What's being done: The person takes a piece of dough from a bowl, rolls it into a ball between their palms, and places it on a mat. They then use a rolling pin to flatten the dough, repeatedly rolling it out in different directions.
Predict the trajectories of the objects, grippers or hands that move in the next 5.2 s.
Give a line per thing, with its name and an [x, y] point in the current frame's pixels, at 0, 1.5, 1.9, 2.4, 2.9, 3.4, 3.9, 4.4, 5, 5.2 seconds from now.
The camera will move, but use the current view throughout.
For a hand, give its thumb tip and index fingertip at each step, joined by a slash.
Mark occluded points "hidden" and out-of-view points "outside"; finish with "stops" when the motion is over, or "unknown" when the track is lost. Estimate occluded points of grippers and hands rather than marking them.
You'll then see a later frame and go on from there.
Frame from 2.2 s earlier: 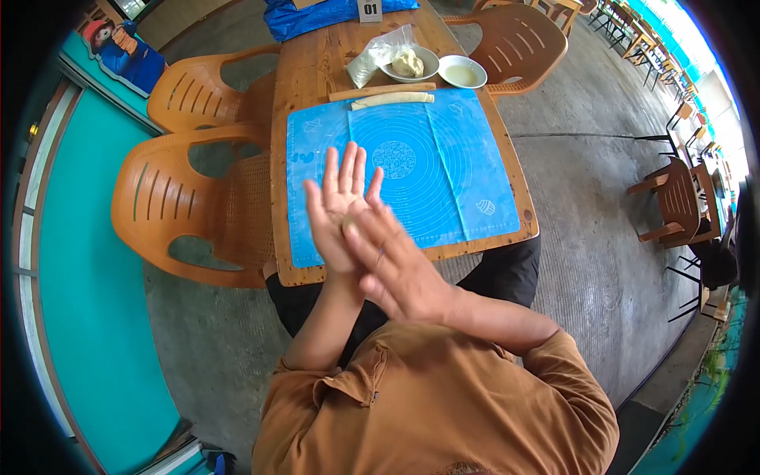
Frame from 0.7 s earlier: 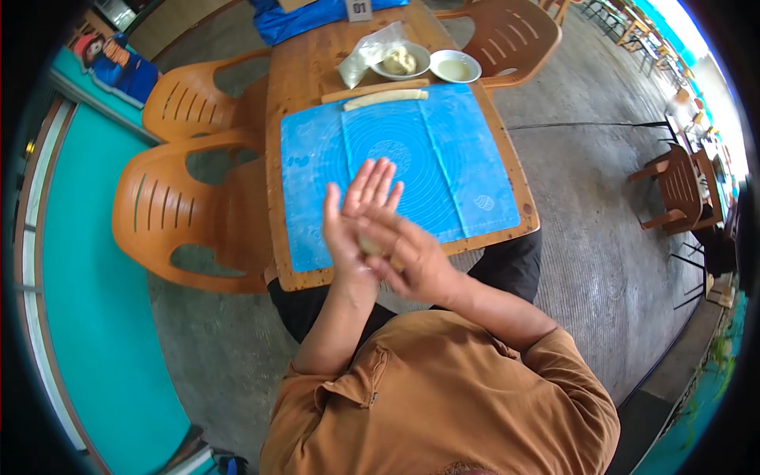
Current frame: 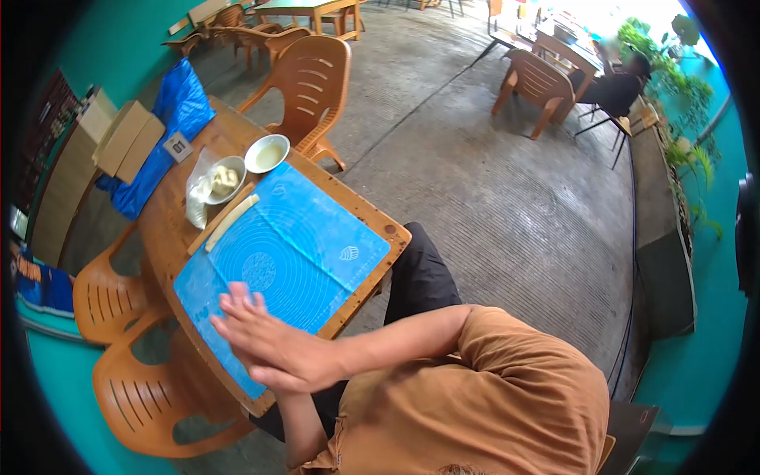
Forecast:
pale dough ball: hidden hidden [264, 367] [276, 346] [278, 327] [277, 315] [289, 306] [299, 310] [275, 272] [253, 259]
left hand: [231, 339]/[221, 295] [197, 349]/[190, 298] [207, 342]/[208, 309] [262, 335]/[252, 307] [255, 344]/[253, 310] [241, 323]/[254, 298] [259, 320]/[276, 302] [276, 322]/[281, 310] [254, 327]/[259, 319] [250, 328]/[256, 320]
right hand: [257, 374]/[217, 329] [260, 372]/[223, 337] [266, 374]/[233, 341] [263, 352]/[234, 320] [253, 327]/[229, 291] [256, 308]/[243, 272] [279, 320]/[271, 295] [288, 314]/[283, 297] [264, 276]/[264, 262] [245, 270]/[240, 252]

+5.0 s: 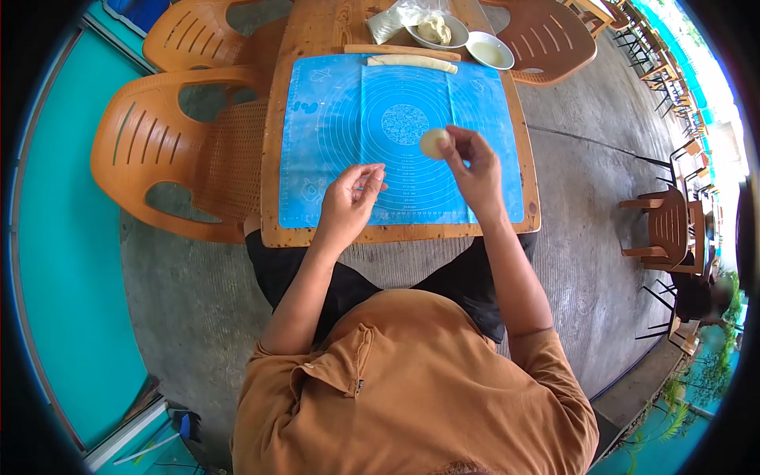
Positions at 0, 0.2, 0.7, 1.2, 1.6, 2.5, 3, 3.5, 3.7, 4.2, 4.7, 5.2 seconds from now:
pale dough ball: [435, 144] [437, 115] [412, 135] stops
wooden rolling pin: [403, 50] [403, 50] [403, 50] [403, 50] [403, 50] [399, 50] [399, 51] [400, 51] [399, 48] [397, 46] [360, 54] [444, 146]
left hand: [381, 170]/[384, 166] [376, 168]/[381, 164] [374, 167]/[375, 162] [381, 167]/[380, 163] [377, 166]/[376, 161] [356, 150]/[359, 145] [333, 146]/[337, 139] [336, 149]/[340, 142] [336, 152]/[341, 146] [325, 158]/[330, 152] [306, 144]/[300, 127] [396, 150]/[397, 126]
right hand: [440, 139]/[445, 128] [437, 117]/[448, 99] [441, 129]/[442, 111] [423, 129]/[430, 101] [413, 81]/[427, 65] [402, 48]/[402, 42] [388, 47]/[381, 41] [390, 43]/[380, 43] [384, 43]/[378, 40] [373, 43]/[370, 32] [338, 54]/[328, 39] [433, 151]/[431, 132]

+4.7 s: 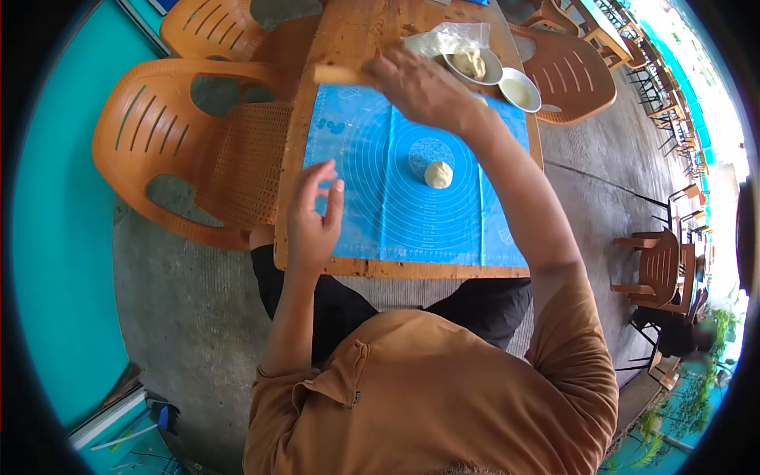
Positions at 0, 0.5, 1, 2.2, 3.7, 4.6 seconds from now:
pale dough ball: [438, 175] [438, 175] [438, 175] [438, 175] [435, 154] [443, 159]
wooden rolling pin: [400, 82] [479, 202] [448, 181] [437, 163] [437, 147] [441, 153]
left hand: [340, 180]/[334, 159] [429, 196]/[433, 172] [396, 177]/[394, 156] [418, 142]/[402, 120] [446, 203]/[441, 176] [435, 162]/[432, 144]
right hand: [384, 84]/[376, 65] [464, 201]/[465, 182] [459, 188]/[466, 171] [461, 152]/[464, 131] [436, 119]/[453, 101] [448, 166]/[464, 142]

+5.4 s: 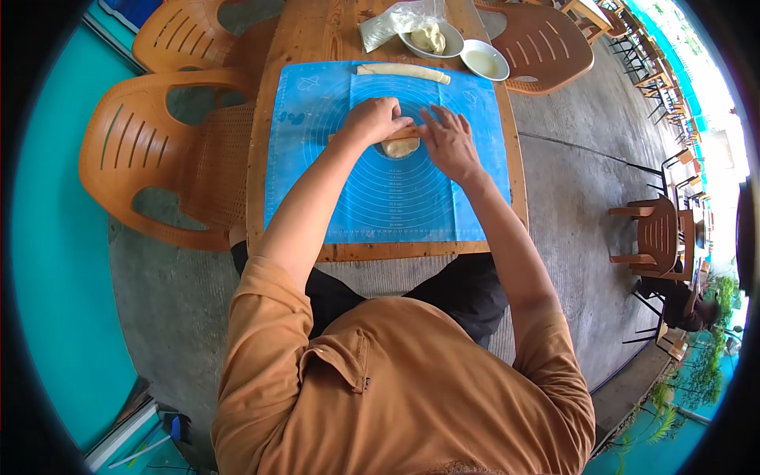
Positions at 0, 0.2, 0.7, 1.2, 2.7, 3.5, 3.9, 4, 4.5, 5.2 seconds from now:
pale dough ball: [400, 140] [399, 142] [398, 143] [398, 144] [399, 144] [400, 149] [397, 148] [398, 149] [399, 155] [393, 158]
wooden rolling pin: [400, 134] [398, 137] [399, 139] [399, 141] [399, 154] [403, 164] [399, 166] [400, 172] [401, 195] [403, 163]
left hand: [410, 121]/[393, 114] [410, 123]/[390, 117] [410, 124]/[390, 116] [410, 125]/[390, 113] [408, 123]/[388, 112] [407, 127]/[402, 125] [408, 118]/[399, 126] [408, 117]/[400, 126] [405, 119]/[399, 125] [392, 200]/[387, 187]
right hand: [426, 124]/[426, 109] [420, 136]/[421, 119] [420, 149]/[419, 135] [420, 149]/[412, 131] [424, 161]/[411, 145] [423, 178]/[403, 158] [392, 176]/[395, 142] [392, 186]/[393, 152] [407, 207]/[401, 188] [408, 172]/[405, 147]

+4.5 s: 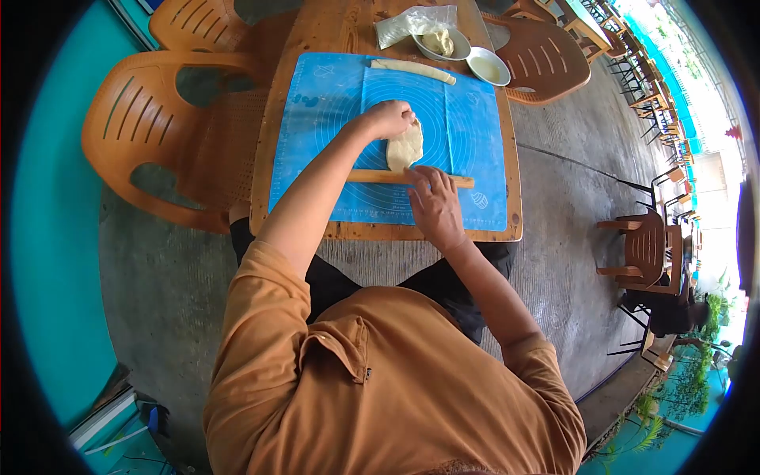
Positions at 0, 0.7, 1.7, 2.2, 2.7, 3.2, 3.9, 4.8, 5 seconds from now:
pale dough ball: [405, 145] [404, 139] [397, 132] [404, 126] [403, 122] [402, 119] [403, 120] [419, 136] [419, 136]
wooden rolling pin: [407, 177] [411, 149] [412, 120] [413, 115] [414, 109] [415, 100] [417, 94] [415, 121] [418, 124]
left hand: [413, 111]/[407, 117] [400, 180]/[396, 168] [415, 194]/[399, 163] [414, 183]/[404, 158] [423, 176]/[408, 140] [423, 178]/[406, 141] [422, 179]/[407, 141] [389, 117]/[388, 100] [381, 126]/[385, 108]
right hand: [412, 189]/[408, 170] [414, 158]/[414, 134] [395, 100]/[404, 81] [398, 87]/[410, 72] [387, 96]/[397, 78] [394, 76]/[407, 71] [417, 90]/[419, 75] [415, 126]/[415, 102] [421, 133]/[417, 109]

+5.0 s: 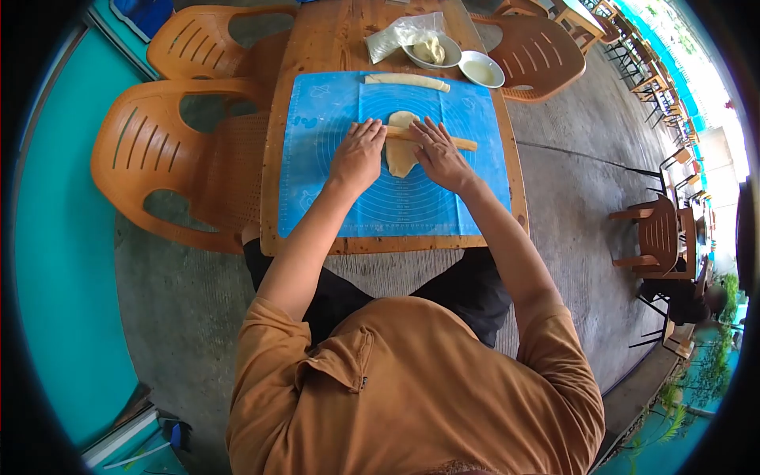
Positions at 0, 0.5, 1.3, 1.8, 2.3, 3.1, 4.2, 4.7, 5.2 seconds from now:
pale dough ball: [403, 145] [403, 145] [403, 145] [403, 145] [403, 145] [403, 145] [403, 145] [403, 145] [376, 154]
wooden rolling pin: [414, 135] [414, 142] [416, 157] [418, 171] [419, 176] [420, 189] [418, 204] [416, 174] [405, 168]
left hand: [379, 141]/[381, 123] [378, 143]/[384, 121] [376, 162]/[384, 136] [376, 190]/[385, 160] [382, 193]/[385, 160] [383, 216]/[384, 179] [388, 232]/[381, 202] [408, 232]/[395, 203] [426, 238]/[408, 198]
right hand: [418, 144]/[412, 121] [424, 147]/[421, 122] [428, 165]/[427, 140] [428, 193]/[427, 165] [426, 195]/[427, 164] [430, 214]/[431, 185] [440, 207]/[433, 190] [430, 173]/[416, 154] [397, 176]/[391, 145]

